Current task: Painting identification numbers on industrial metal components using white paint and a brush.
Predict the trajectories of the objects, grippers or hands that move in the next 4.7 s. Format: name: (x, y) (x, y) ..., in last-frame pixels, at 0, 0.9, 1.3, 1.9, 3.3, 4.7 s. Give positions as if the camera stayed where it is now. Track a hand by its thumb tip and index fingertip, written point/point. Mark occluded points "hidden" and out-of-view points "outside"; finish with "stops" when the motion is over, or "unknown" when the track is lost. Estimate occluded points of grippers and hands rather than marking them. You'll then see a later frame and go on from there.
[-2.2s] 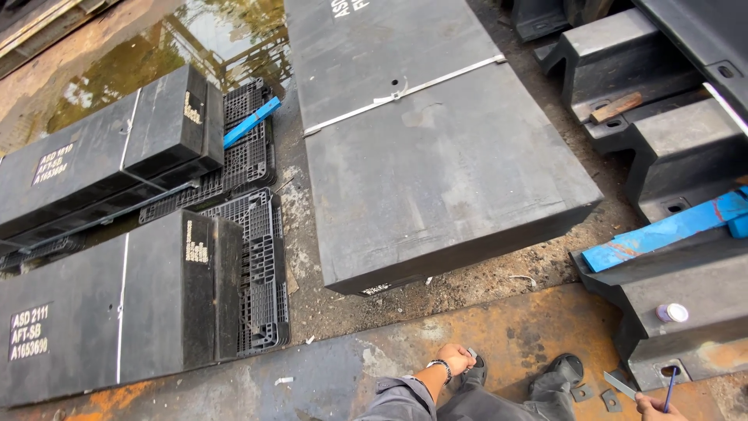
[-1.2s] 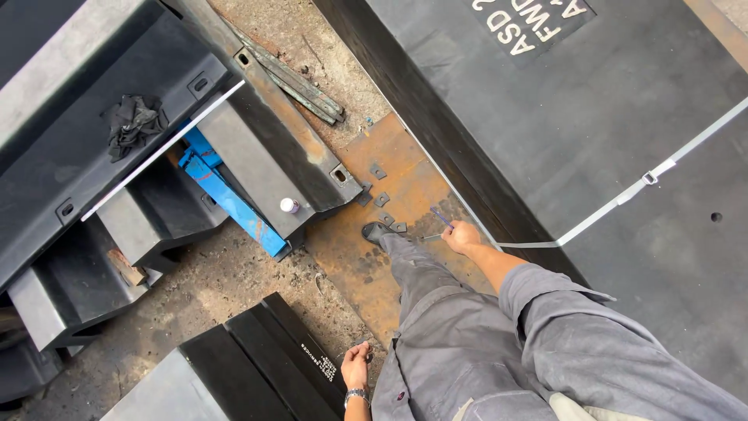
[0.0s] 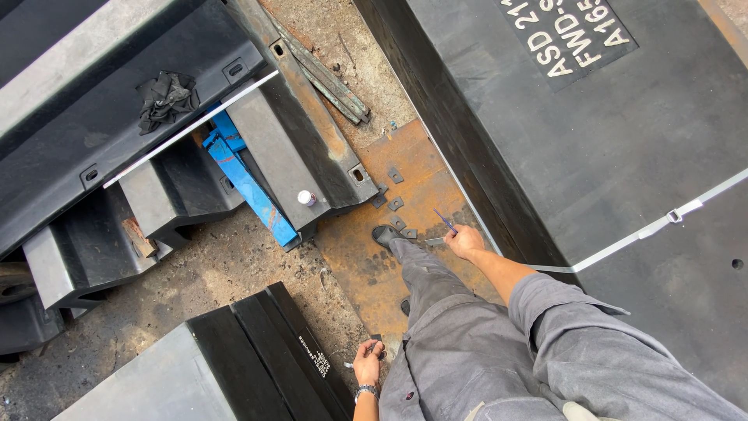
thin blue paintbrush: (446, 222) (443, 222) (444, 225) (445, 225) (437, 224) (365, 199)
flat metal blade: (434, 241) (430, 241) (432, 242) (430, 243) (422, 245) (329, 204)
left hand: (380, 341)/(378, 340) (378, 345)/(376, 344) (376, 342)/(376, 345) (379, 341)/(379, 347) (379, 343)/(376, 348) (397, 343)/(395, 342)
right hand: (446, 238)/(450, 239) (441, 238)/(445, 238) (442, 239)/(447, 240) (441, 240)/(446, 240) (435, 239)/(441, 240) (351, 204)/(353, 204)

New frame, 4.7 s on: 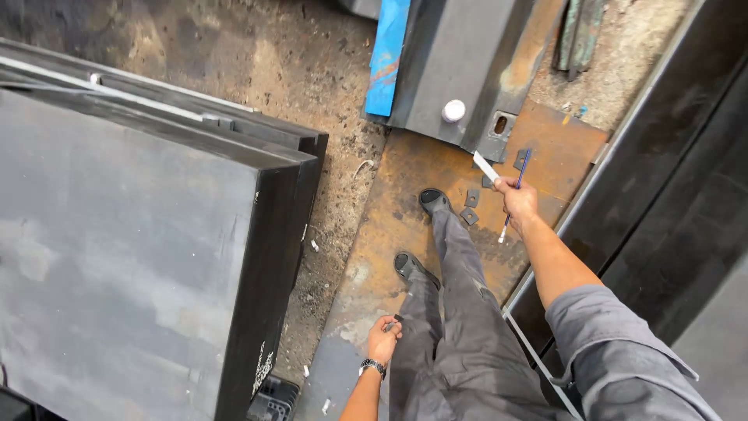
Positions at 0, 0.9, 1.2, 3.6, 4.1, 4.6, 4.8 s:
thin blue paintbrush: (515, 194) (482, 121) (431, 142) hidden (344, 250) (351, 304) (356, 328)
flat metal blade: (486, 167) (448, 115) (439, 112) stops
small black piece: (393, 323) (401, 281) (384, 286) hidden (388, 350) hidden hidden
left hand: (400, 328)/(397, 323) (403, 278)/(400, 273) (389, 289)/(387, 282) (370, 384)/(377, 384) (379, 348)/(380, 346) (356, 334)/(373, 327) (354, 328)/(368, 323)
right hand: (497, 181)/(497, 181) (454, 128)/(466, 129) (412, 163)/(422, 156) unknown

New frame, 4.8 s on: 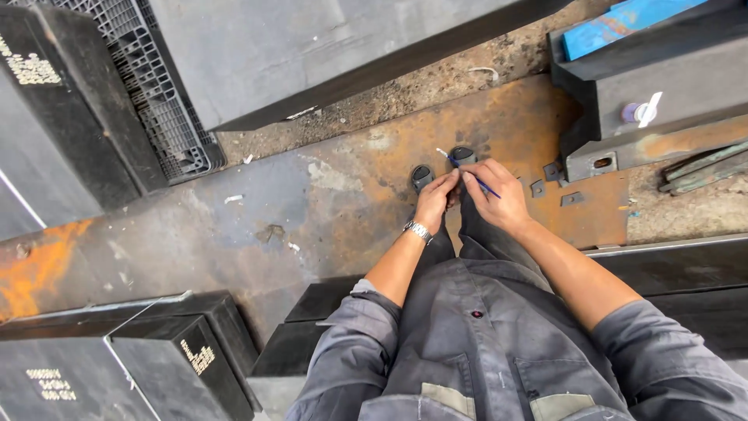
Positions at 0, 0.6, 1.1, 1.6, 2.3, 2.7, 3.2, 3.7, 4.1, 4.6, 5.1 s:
thin blue paintbrush: (470, 174) (423, 194) (456, 178) (528, 132) (593, 93) (594, 91) (604, 104) stops
flat metal blade: (650, 109) (650, 109) (650, 109) (657, 99) (643, 98) (640, 99) (585, 135) (507, 156) (472, 197) (429, 255) (418, 257)
small black piece: hidden hidden hidden hidden hidden hidden hidden hidden (420, 201) (387, 231) hidden
left hand: (453, 173)/(462, 182) (416, 184)/(419, 191) (455, 180)/(452, 183) (523, 142)/(517, 144) (592, 105)/(577, 108) (593, 107)/(577, 109) (531, 131)/(517, 135) (459, 171)/(456, 172) (429, 207)/(430, 202) (395, 226)/(397, 223) (409, 237)/(410, 235)
right hand: (466, 177)/(464, 168) (437, 212)/(435, 198) (489, 193)/(489, 194) (632, 125)/(637, 130) (615, 120)/(628, 115) (627, 122)/(635, 116) (582, 144)/(583, 147) (509, 158)/(510, 159) (475, 202)/(476, 199) (437, 247)/(436, 244) (424, 253)/(424, 248)

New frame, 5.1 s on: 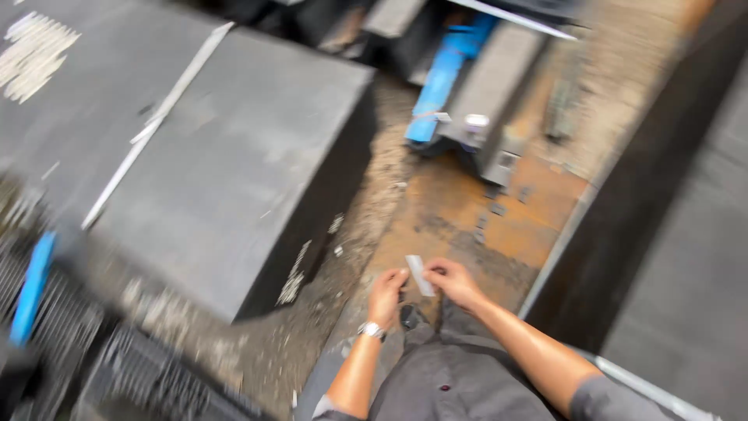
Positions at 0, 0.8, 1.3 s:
flat metal blade: (420, 275) (432, 294) (394, 282)
left hand: (403, 272)/(406, 274) (399, 278)/(404, 281) (356, 286)/(360, 289)
right hand: (425, 273)/(424, 272) (417, 292)/(418, 290) (396, 289)/(398, 287)

